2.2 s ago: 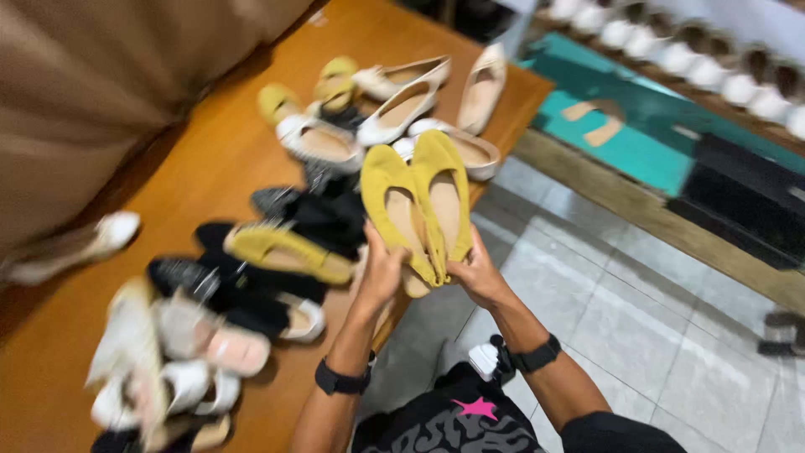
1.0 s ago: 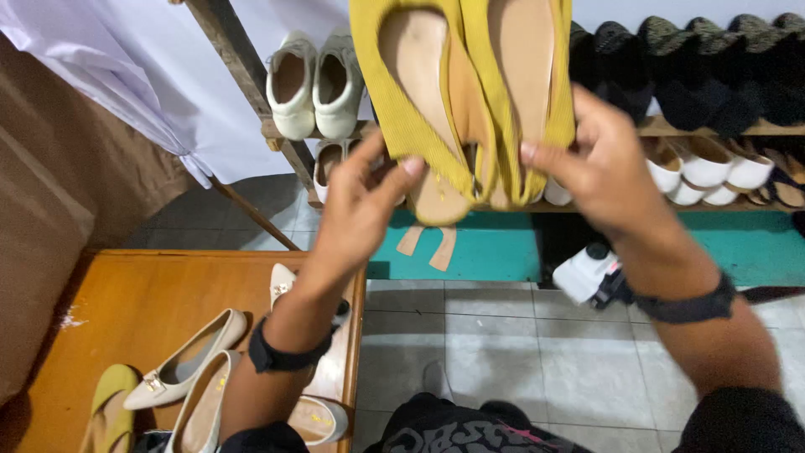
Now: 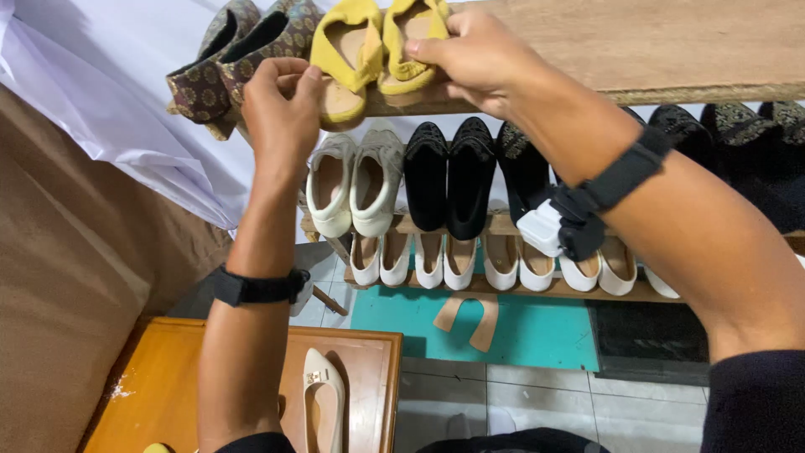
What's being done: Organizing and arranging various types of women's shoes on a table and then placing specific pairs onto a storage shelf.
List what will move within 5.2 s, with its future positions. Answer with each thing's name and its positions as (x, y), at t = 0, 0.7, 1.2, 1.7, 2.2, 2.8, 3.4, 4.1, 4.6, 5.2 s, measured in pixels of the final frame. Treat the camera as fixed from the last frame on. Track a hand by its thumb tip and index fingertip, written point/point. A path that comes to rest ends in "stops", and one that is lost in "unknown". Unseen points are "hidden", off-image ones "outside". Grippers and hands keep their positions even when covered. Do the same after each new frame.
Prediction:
yellow slingback flat: (413, 45) (415, 46) (398, 62) hidden hidden hidden hidden hidden hidden hidden
yellow slingback flat: (157, 448) (157, 448) (157, 448) (157, 448) (157, 448) (157, 448) (157, 448) (157, 448) outside outside
left hand: (312, 69)/(309, 71) (370, 102)/(332, 63) (365, 96)/(322, 59) (303, 175)/(258, 140) outside outside outside outside outside outside
right hand: (410, 35)/(403, 39) (406, 102)/(414, 52) (402, 98)/(404, 49) (401, 133)/(422, 107) (264, 443)/(254, 433) outside outside outside outside outside

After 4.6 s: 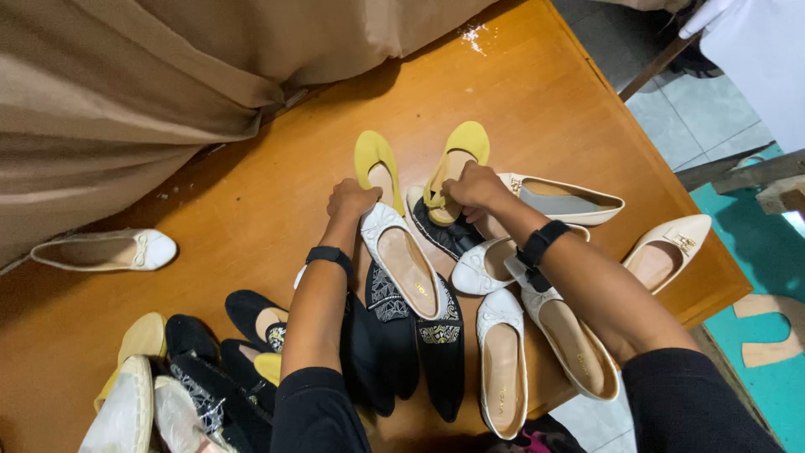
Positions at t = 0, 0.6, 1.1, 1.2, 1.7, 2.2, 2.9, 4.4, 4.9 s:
yellow slingback flat: (377, 170) (359, 150) (277, 151) (271, 163) (300, 239) (192, 415) outside outside outside
yellow slingback flat: (457, 170) (461, 160) (448, 167) (446, 171) (363, 204) (258, 376) (279, 393) (305, 351) (305, 351)
yellow slingback flat: (269, 367) (269, 367) (269, 367) (269, 367) (269, 367) (269, 367) (269, 367) (253, 435) outside
left hand: (381, 191)/(359, 191) (356, 173)/(342, 176) (285, 169)/(270, 173) (274, 182)/(264, 189) (278, 266)/(264, 260) outside outside outside outside
right hand: (443, 182)/(462, 189) (447, 198)/(475, 182) (459, 185)/(475, 178) (460, 185)/(472, 179) (407, 286)/(420, 274) outside outside/(307, 438) outside outside

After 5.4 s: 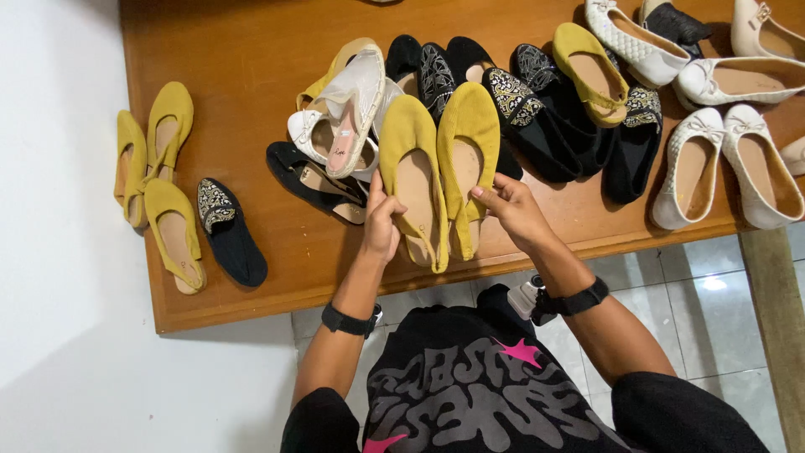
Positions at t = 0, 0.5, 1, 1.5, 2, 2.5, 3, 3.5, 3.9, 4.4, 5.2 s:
yellow slingback flat: (414, 180) (414, 192) (486, 180) (648, 211) outside outside hidden hidden hidden hidden hidden
yellow slingback flat: (468, 167) (464, 181) (536, 179) (693, 235) outside outside outside hidden hidden hidden hidden
left hand: (402, 205)/(395, 156) (398, 215)/(393, 166) (467, 205)/(464, 168) (635, 221)/(627, 188) outside outside unknown
right hand: (476, 191)/(469, 185) (487, 205)/(469, 195) (564, 200)/(555, 177) (684, 289)/(721, 244) outside outside unknown

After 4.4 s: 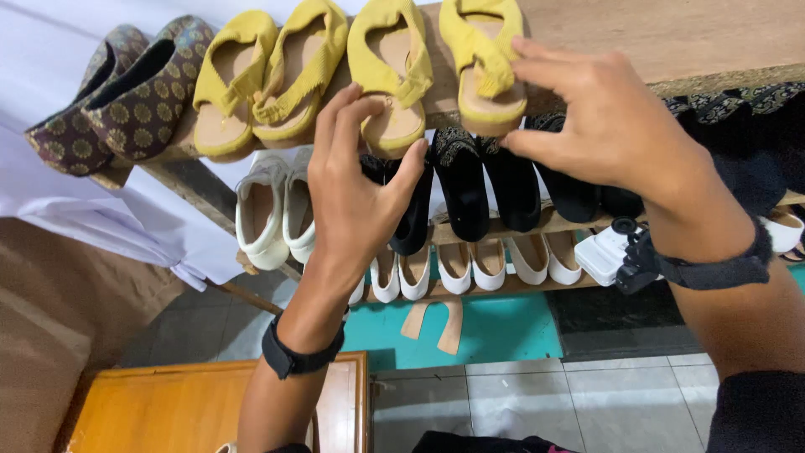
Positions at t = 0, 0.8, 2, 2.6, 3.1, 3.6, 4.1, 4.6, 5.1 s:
yellow slingback flat: (484, 60) (463, 57) hidden hidden hidden hidden hidden hidden hidden
left hand: (421, 145)/(382, 102) (422, 148)/(379, 120) outside/(212, 449) outside unknown
right hand: (505, 145)/(508, 65) (508, 133)/(501, 91) (445, 341)/(444, 336) outside outside outside unknown

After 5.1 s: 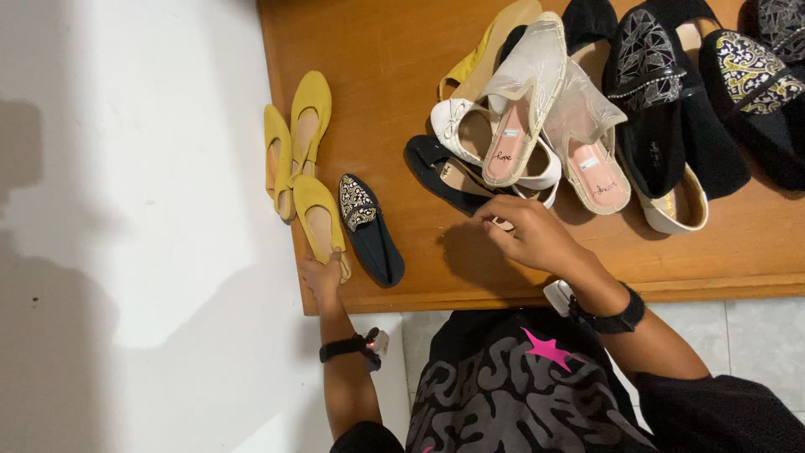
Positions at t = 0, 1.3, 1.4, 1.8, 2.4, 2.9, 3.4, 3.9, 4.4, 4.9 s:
yellow slingback flat: (321, 226) (517, 157) (535, 155) (574, 157) (562, 157) (548, 157) (429, 191) (438, 170) (663, 91) outside
yellow slingback flat: (308, 122) (308, 122) (308, 122) (336, 144) (404, 177) (426, 189) (403, 185) stops
left hand: (336, 250)/(306, 258) (370, 177)/(385, 176) (343, 175)/(343, 173) (339, 197)/(327, 201) (403, 177)/(392, 173) (450, 223)/(451, 218) (426, 207)/(425, 191) (407, 184)/(405, 180) (547, 147)/(540, 132) (690, 120)/(674, 112)
right hand: (491, 227)/(479, 218) (490, 209)/(483, 209) (508, 207)/(500, 202) (538, 211)/(526, 200) (543, 207)/(529, 200) (545, 206)/(533, 203) (459, 226)/(448, 211) (657, 161)/(644, 148) outside outside

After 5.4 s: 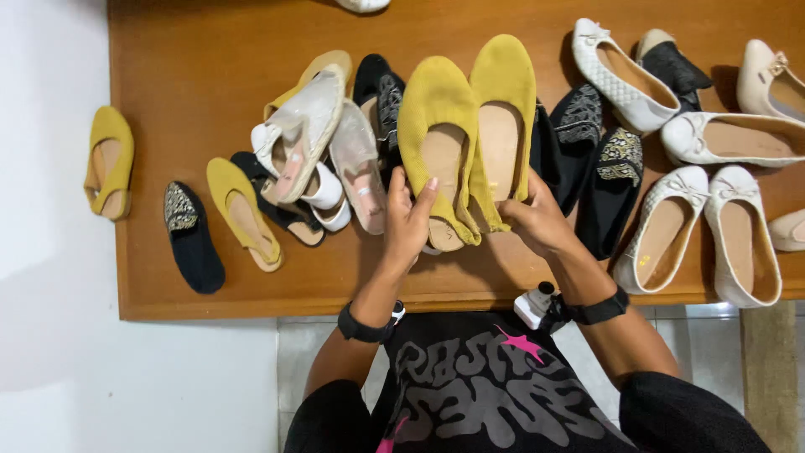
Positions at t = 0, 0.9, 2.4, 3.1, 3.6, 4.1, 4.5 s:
yellow slingback flat: (501, 130) (386, 162) (656, 352) outside outside outside hidden
yellow slingback flat: (439, 151) (299, 188) (653, 349) outside outside hidden hidden
left hand: (434, 181)/(429, 170) (311, 222)/(297, 194) (628, 402)/(641, 341) outside outside unknown
right hand: (496, 207)/(490, 166) (361, 233)/(361, 192) (619, 436)/(663, 410) outside outside outside unknown

